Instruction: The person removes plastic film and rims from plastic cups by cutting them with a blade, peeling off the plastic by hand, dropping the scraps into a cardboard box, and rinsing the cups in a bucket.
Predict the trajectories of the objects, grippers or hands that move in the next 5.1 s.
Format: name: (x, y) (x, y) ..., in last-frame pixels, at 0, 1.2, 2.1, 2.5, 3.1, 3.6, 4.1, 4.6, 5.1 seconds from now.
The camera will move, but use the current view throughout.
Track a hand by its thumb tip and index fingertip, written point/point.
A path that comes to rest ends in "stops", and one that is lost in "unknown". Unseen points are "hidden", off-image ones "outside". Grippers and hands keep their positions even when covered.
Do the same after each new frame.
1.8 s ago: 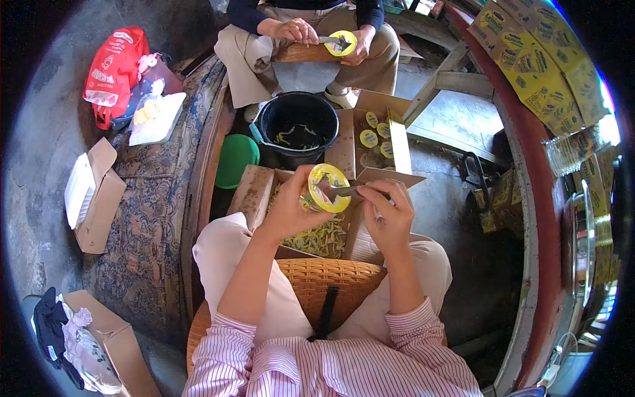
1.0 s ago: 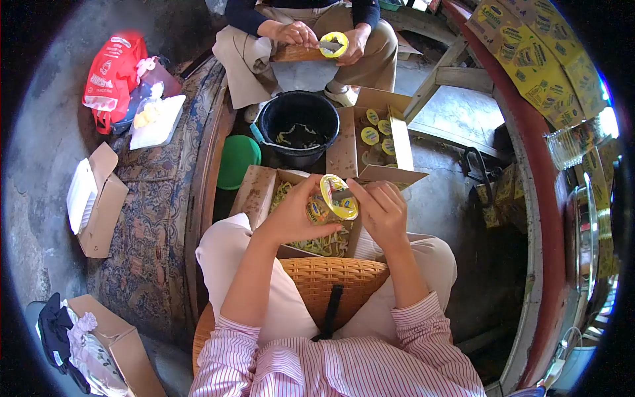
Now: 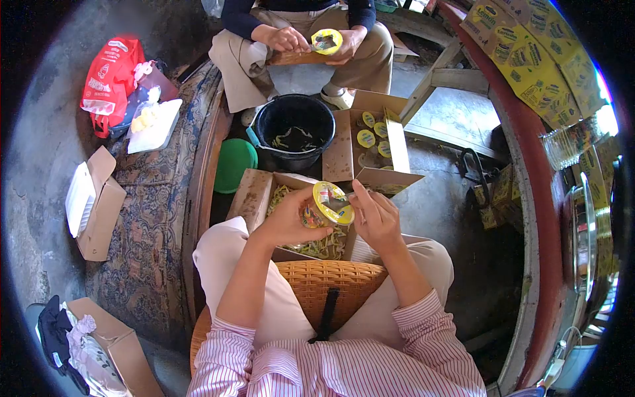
small metal blade: (340, 202) (347, 198) (344, 200) (346, 203) (345, 200) (349, 205) (353, 197) (348, 205) (352, 198)
left hand: (330, 230)/(332, 195) (336, 224)/(330, 180) (333, 222)/(329, 182) (335, 227)/(329, 184) (333, 223)/(327, 182) (334, 231)/(334, 194) (330, 227)/(330, 187) (334, 231)/(332, 190) (334, 234)/(338, 196)
right hand: (358, 201)/(356, 179) (365, 198)/(363, 175) (360, 201)/(360, 176) (360, 200)/(362, 175) (362, 198)/(363, 172) (362, 201)/(366, 172) (365, 199)/(370, 182) (364, 202)/(360, 185) (367, 199)/(368, 179)

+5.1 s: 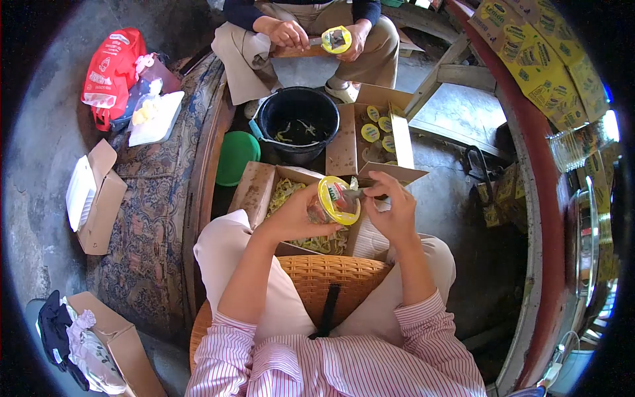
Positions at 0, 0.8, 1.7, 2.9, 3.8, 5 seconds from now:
small metal blade: (356, 194) (348, 197) (349, 206) (349, 198) (351, 200) (346, 203)
yellow plastic film lid: (339, 198) (340, 195) (342, 198) (354, 192) (359, 189) (356, 193)
left hand: (337, 230)/(342, 191) (335, 227)/(337, 189) (336, 234)/(341, 198) (338, 228)/(343, 185) (344, 238)/(348, 198) (343, 241)/(348, 207)
right hand: (371, 195)/(373, 175) (364, 204)/(362, 198) (365, 204)/(364, 201) (367, 203)/(362, 197) (368, 204)/(364, 198) (364, 209)/(361, 204)

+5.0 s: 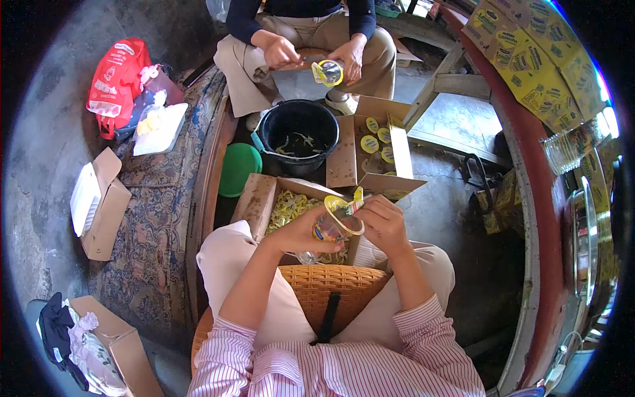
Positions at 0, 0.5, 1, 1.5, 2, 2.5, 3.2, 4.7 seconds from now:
clear printed plastic cup with yellow rim: (332, 225) (334, 226) (338, 218) (321, 240) (317, 239) (318, 240) (325, 235) (295, 131)
small metal blade: (344, 212) (346, 212) (346, 208) (335, 224) (336, 223) (336, 225) (363, 202) (368, 179)
left hand: (341, 249)/(346, 217) (335, 250)/(348, 221) (343, 245)/(344, 201) (326, 264)/(340, 240) (317, 264)/(344, 240) (316, 265)/(343, 243) (320, 269)/(345, 238) (303, 141)/(287, 127)
right hand: (361, 219)/(358, 214) (360, 216)/(360, 210) (361, 214)/(358, 207) (349, 230)/(345, 222) (354, 226)/(348, 220) (351, 227)/(348, 223) (367, 204)/(369, 201) (365, 189)/(375, 172)

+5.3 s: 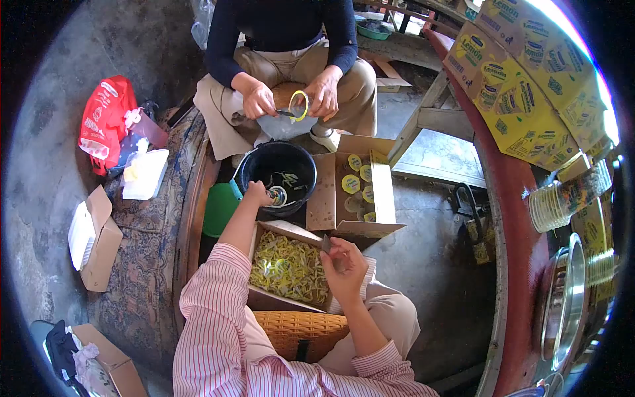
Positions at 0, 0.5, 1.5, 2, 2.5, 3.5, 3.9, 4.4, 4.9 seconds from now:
clear printed plastic cup with yellow rim: (275, 196) (276, 191) hidden hidden (594, 175) (579, 181) (588, 184) stops
small metal blade: (326, 244) (330, 244) (339, 246) (345, 246) hidden hidden hidden hidden (572, 282)
right hand: (325, 253)/(333, 239) (327, 253)/(337, 238) (333, 253)/(345, 240) (339, 254)/(351, 242) (347, 257)/(358, 244) (357, 255)/(364, 244) (343, 250)/(355, 237) (491, 286)/(505, 279) (579, 292)/(582, 279)

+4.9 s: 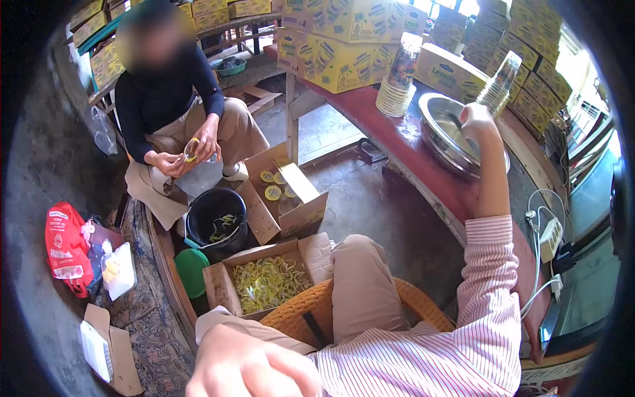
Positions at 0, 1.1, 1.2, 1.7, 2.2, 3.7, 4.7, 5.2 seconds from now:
small metal blade: (455, 121) (464, 137) (466, 136) (467, 111) (462, 119) (401, 90) hidden hidden
left hand: outside (222, 255)/(228, 257) (222, 256)/(228, 258) (224, 257)/(230, 260) (223, 256)/(228, 259) (220, 256)/(224, 258) (291, 203)/(290, 199) (315, 214)/(305, 203)
right hand: (468, 121)/(463, 113) (460, 137)/(454, 121) (463, 130)/(459, 115) (464, 111)/(463, 97) (468, 112)/(466, 101) (404, 101)/(405, 83) (282, 268)/(282, 265) (276, 273)/(276, 267)

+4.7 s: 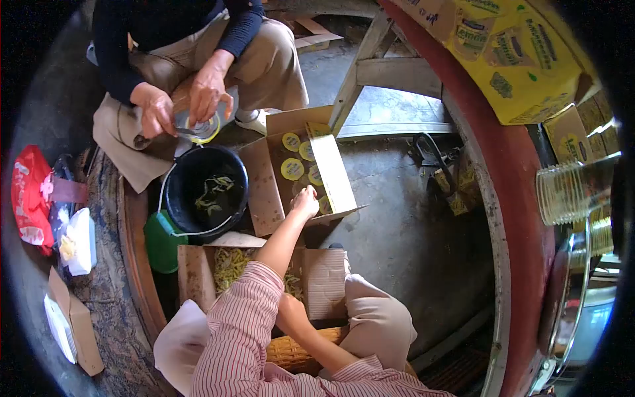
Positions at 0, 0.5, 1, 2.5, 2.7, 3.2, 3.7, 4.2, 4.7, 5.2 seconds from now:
small metal blade: hidden hidden hidden (270, 299) (267, 294) (220, 346) stops
plastic cup with yellow Lemon lid: hidden hidden hidden (195, 336) (196, 329) (211, 327) (222, 341) stops
left hand: (313, 202)/(313, 194) (338, 222)/(331, 201) (334, 212)/(315, 192) (221, 339)/(175, 316) (222, 332)/(175, 310) (238, 334)/(188, 305) (247, 348)/(199, 313) (250, 354)/(203, 312) stops
right hand: (277, 308)/(278, 304) (267, 314)/(269, 301) (269, 315)/(270, 307) (277, 307)/(272, 292) (274, 303)/(270, 283) (243, 347)/(225, 343) (247, 356)/(219, 353) (247, 353)/(217, 350) (248, 354)/(221, 350) (251, 354)/(223, 349)

